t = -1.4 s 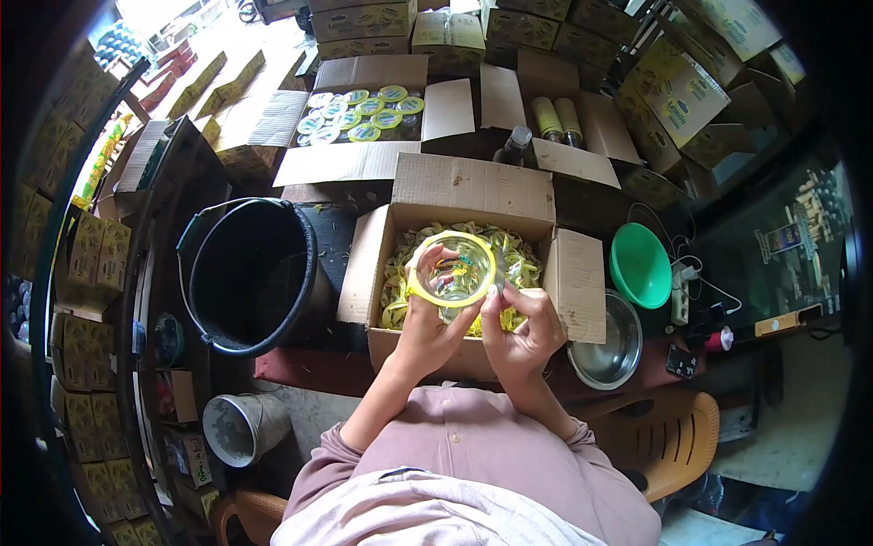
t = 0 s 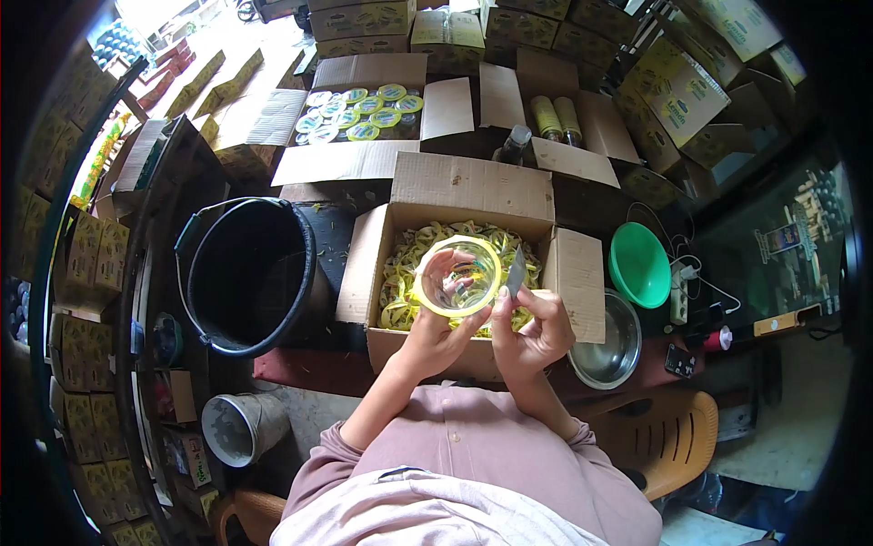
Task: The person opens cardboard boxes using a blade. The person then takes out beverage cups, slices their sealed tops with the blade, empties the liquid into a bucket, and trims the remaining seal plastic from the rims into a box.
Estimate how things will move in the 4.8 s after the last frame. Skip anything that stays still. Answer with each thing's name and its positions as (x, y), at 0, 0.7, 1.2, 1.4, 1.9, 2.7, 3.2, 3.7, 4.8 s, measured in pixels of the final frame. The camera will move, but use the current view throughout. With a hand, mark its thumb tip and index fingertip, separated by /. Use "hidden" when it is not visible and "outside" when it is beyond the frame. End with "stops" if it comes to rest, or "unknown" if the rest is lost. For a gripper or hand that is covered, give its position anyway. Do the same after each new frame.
clear plastic cup with yellow rim: (457, 277) (460, 278) (457, 279) (458, 284) (459, 288) (463, 291) (468, 294) (462, 288) (462, 280)
left hand: (487, 311)/(452, 250) (482, 314)/(457, 249) (488, 310)/(454, 247) (485, 319)/(458, 255) (481, 328)/(455, 255) (483, 326)/(464, 262) (474, 334)/(463, 267) (470, 325)/(460, 266) (483, 315)/(465, 251)

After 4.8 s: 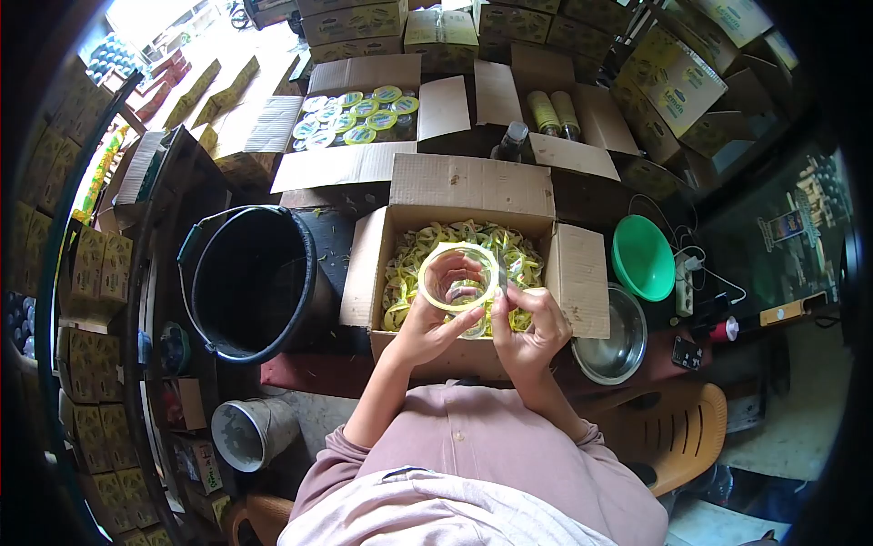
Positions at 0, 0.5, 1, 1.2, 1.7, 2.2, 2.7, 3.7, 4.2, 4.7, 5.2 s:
clear plastic cup with yellow rim: (460, 281) (466, 288) (468, 294) (477, 304) (468, 287) (475, 292) (467, 289) (473, 295) (473, 297) (471, 292) (476, 306)
small metal blade: (502, 270) (508, 272) (509, 276) (510, 271) (512, 276) (518, 275) (507, 273) (499, 281) (513, 276) (515, 285) (518, 284)
left hand: (482, 316)/(462, 252) (483, 324)/(470, 261) (481, 332)/(476, 268) (487, 342)/(486, 275) (493, 323)/(474, 261) (490, 329)/(479, 268) (476, 326)/(476, 268) (479, 333)/(478, 271) (480, 333)/(469, 267) (481, 328)/(473, 265) (482, 344)/(488, 284)
right hand: (502, 296)/(509, 289) (506, 299)/(513, 292) (510, 301)/(516, 292) (511, 297)/(517, 287) (510, 301)/(518, 299) (516, 298)/(522, 293) (509, 293)/(513, 282) (517, 300)/(517, 293) (515, 297)/(519, 288) (509, 307)/(519, 300) (515, 308)/(523, 300)

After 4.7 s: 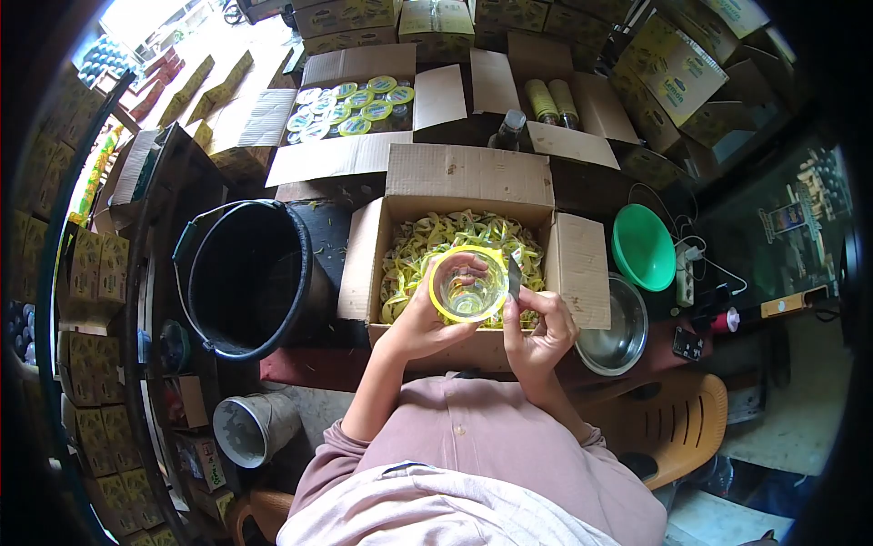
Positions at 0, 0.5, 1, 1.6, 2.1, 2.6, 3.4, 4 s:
clear plastic cup with yellow rim: (469, 284) (475, 299) (476, 305) (469, 300) (476, 306) (470, 293) (459, 290) (469, 286)
left hand: (480, 321)/(471, 256) (481, 337)/(486, 276) (482, 347)/(484, 276) (483, 341)/(480, 277) (484, 347)/(487, 278) (481, 330)/(481, 269) (458, 325)/(473, 260) (481, 321)/(469, 254)

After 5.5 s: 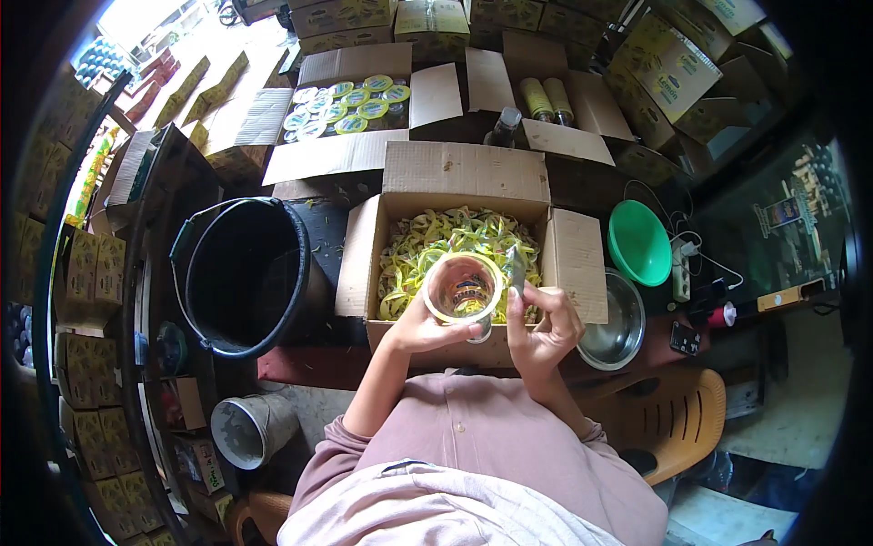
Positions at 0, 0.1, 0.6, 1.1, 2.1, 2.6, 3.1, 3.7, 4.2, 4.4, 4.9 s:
clear plastic cup with yellow rim: (464, 289) (463, 290) (469, 300) (458, 294) (467, 286) (453, 270) (454, 264) (459, 263) (465, 268) (473, 274) (464, 268)
small metal blade: (517, 270) (511, 277) (504, 273) (514, 268) (514, 268) (524, 273) (503, 270) (505, 267) (503, 260) (510, 249) (506, 267)
left hand: (482, 330)/(474, 261) (484, 331)/(475, 262) (478, 343)/(483, 277) (470, 330)/(475, 266) (490, 320)/(475, 253) (480, 302)/(458, 239) (475, 294)/(448, 237) (480, 296)/(450, 236) (476, 300)/(447, 243) (480, 309)/(452, 245) (476, 300)/(447, 240)
right hand: (515, 295)/(522, 288) (509, 299)/(516, 293) (505, 297)/(512, 287) (510, 291)/(519, 285) (511, 290)/(517, 284) (519, 295)/(526, 288) (497, 290)/(508, 285) (500, 286)/(508, 281) (502, 279)/(507, 271) (509, 271)/(515, 262) (503, 288)/(510, 284)

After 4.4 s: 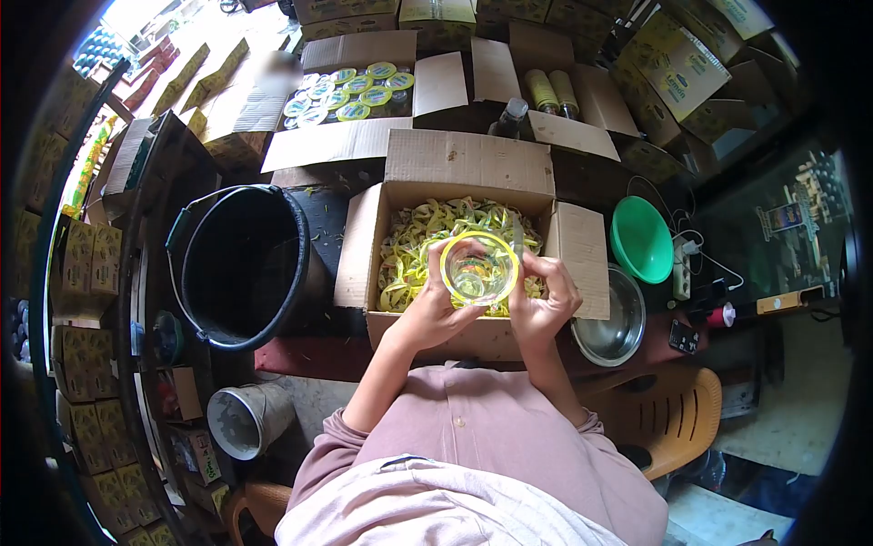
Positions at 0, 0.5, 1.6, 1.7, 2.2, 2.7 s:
clear plastic cup with yellow rim: (479, 268) (470, 262) (474, 266) (475, 267) (484, 275) (445, 248)
small metal blade: (518, 243) (514, 262) (519, 262) (519, 262) (529, 251) (542, 251)
left hand: (485, 304)/(458, 237) (482, 294)/(453, 233) (477, 301)/(470, 238) (479, 300)/(473, 240) (484, 308)/(488, 248) (457, 276)/(444, 222)
right hand: (516, 266)/(523, 257) (510, 283)/(517, 280) (515, 282)/(524, 279) (514, 282)/(523, 281) (525, 274)/(533, 270) (549, 264)/(555, 241)

